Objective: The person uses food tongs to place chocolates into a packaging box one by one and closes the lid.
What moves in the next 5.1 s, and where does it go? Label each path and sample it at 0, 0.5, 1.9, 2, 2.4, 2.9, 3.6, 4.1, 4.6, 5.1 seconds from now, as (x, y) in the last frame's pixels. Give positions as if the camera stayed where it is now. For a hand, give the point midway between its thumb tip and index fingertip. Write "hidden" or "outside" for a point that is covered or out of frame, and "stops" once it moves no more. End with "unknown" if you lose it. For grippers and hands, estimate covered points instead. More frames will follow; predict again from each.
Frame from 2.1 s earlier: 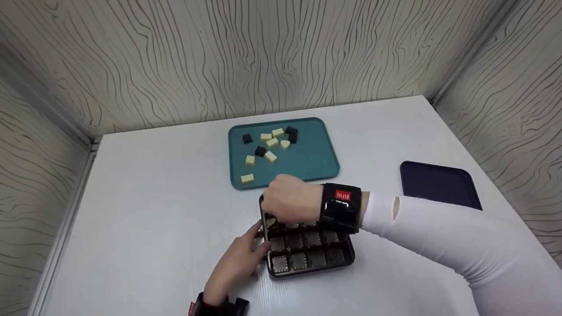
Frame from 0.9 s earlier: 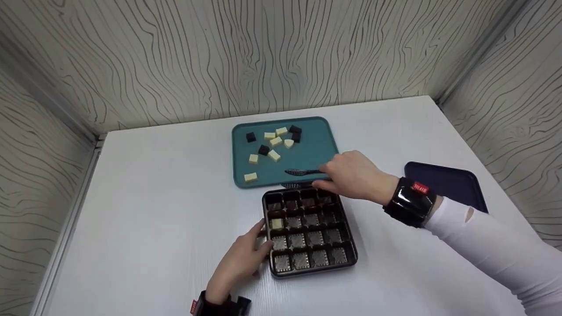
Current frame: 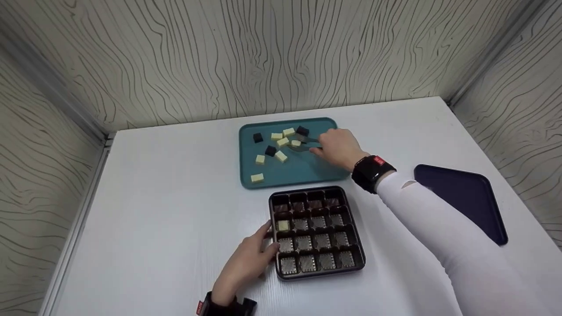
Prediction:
metal food tongs: (310, 144) (312, 155) (320, 160) (321, 161) (323, 183) (315, 210) (305, 216) (301, 221) stops
white chocolate piece: (296, 143) (296, 154) (304, 162) (303, 162) (302, 188) (301, 215) (299, 219) (298, 222) stops
right hand: (327, 159) (329, 167) (342, 171) (344, 171) (350, 194) (343, 217) (324, 217) (310, 215) (313, 219) (320, 221)

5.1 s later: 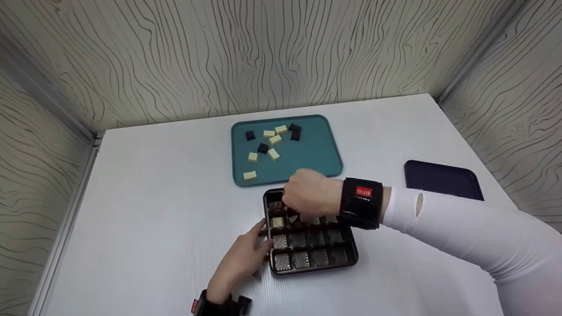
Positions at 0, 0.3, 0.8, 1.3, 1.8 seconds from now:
metal food tongs: (296, 217) (303, 208) (295, 171) (272, 169) (265, 170)
right hand: (313, 217) (325, 209) (319, 182) (289, 177) (282, 177)

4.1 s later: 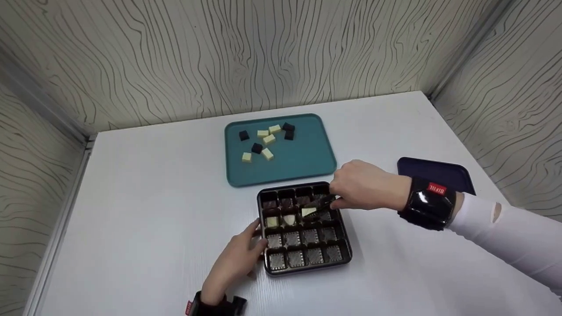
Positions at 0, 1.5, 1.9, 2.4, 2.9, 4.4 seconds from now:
metal food tongs: (322, 205) (312, 209) (318, 195) (304, 162) (283, 151) (314, 167)
white chocolate piece: (267, 154) (267, 154) (267, 154) (267, 154) (267, 154) (290, 168)
right hand: (348, 211) (335, 213) (344, 202) (326, 175) (302, 162) (334, 182)

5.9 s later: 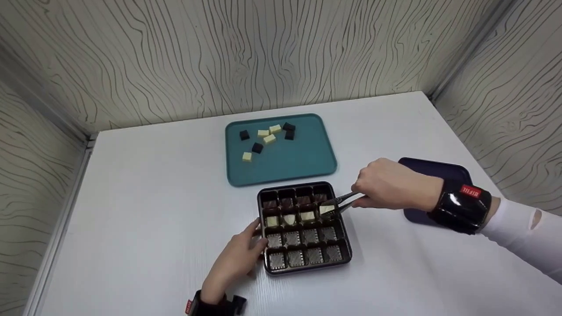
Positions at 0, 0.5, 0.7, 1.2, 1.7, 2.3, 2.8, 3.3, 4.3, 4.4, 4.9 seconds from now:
metal food tongs: (343, 203) (335, 207) (332, 207) (334, 207) (335, 181) (309, 136) (304, 132) (301, 140) (302, 151) (303, 156) (300, 209)
dark chocolate piece: (290, 135) (290, 135) (290, 135) (290, 135) (290, 135) (290, 135) (290, 135) (289, 139) (287, 152) (286, 157) (280, 214)
right hand: (367, 210) (357, 212) (355, 213) (356, 211) (359, 189) (330, 151) (322, 146) (320, 151) (322, 164) (323, 169) (327, 216)

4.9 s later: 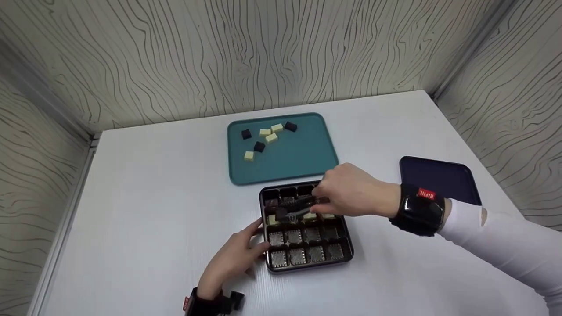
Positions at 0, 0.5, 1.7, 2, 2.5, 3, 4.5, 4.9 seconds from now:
metal food tongs: (302, 207) (292, 225) (277, 237) (278, 237) (296, 208) (314, 152) (308, 143) (314, 152)
dark chocolate piece: (282, 212) (277, 231) (275, 237) stops
dark chocolate piece: (291, 126) (291, 126) (291, 126) (291, 126) (291, 126) (291, 126) (294, 145) (298, 156)
right hand: (329, 215) (318, 231) (290, 233) (290, 232) (320, 213) (334, 167) (327, 148) (334, 158)

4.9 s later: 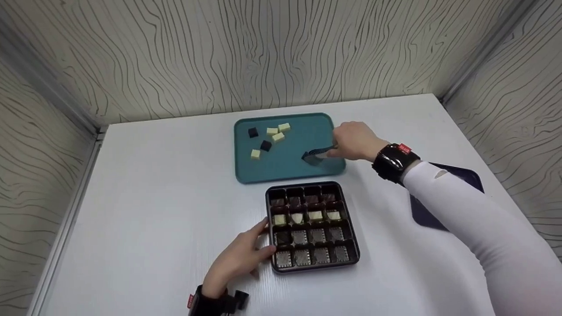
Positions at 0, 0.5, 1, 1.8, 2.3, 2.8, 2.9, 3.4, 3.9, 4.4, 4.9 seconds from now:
metal food tongs: (322, 153) (324, 170) (319, 213) (309, 230) (302, 234) (301, 234) (302, 234) (318, 195) (302, 157) (285, 143) (279, 143)
dark chocolate piece: (306, 156) (300, 173) (299, 222) (300, 234) stops
right hand: (343, 159) (350, 182) (348, 223) (335, 232) (317, 229) (313, 230) (316, 230) (337, 205) (323, 171) (305, 156) (297, 155)

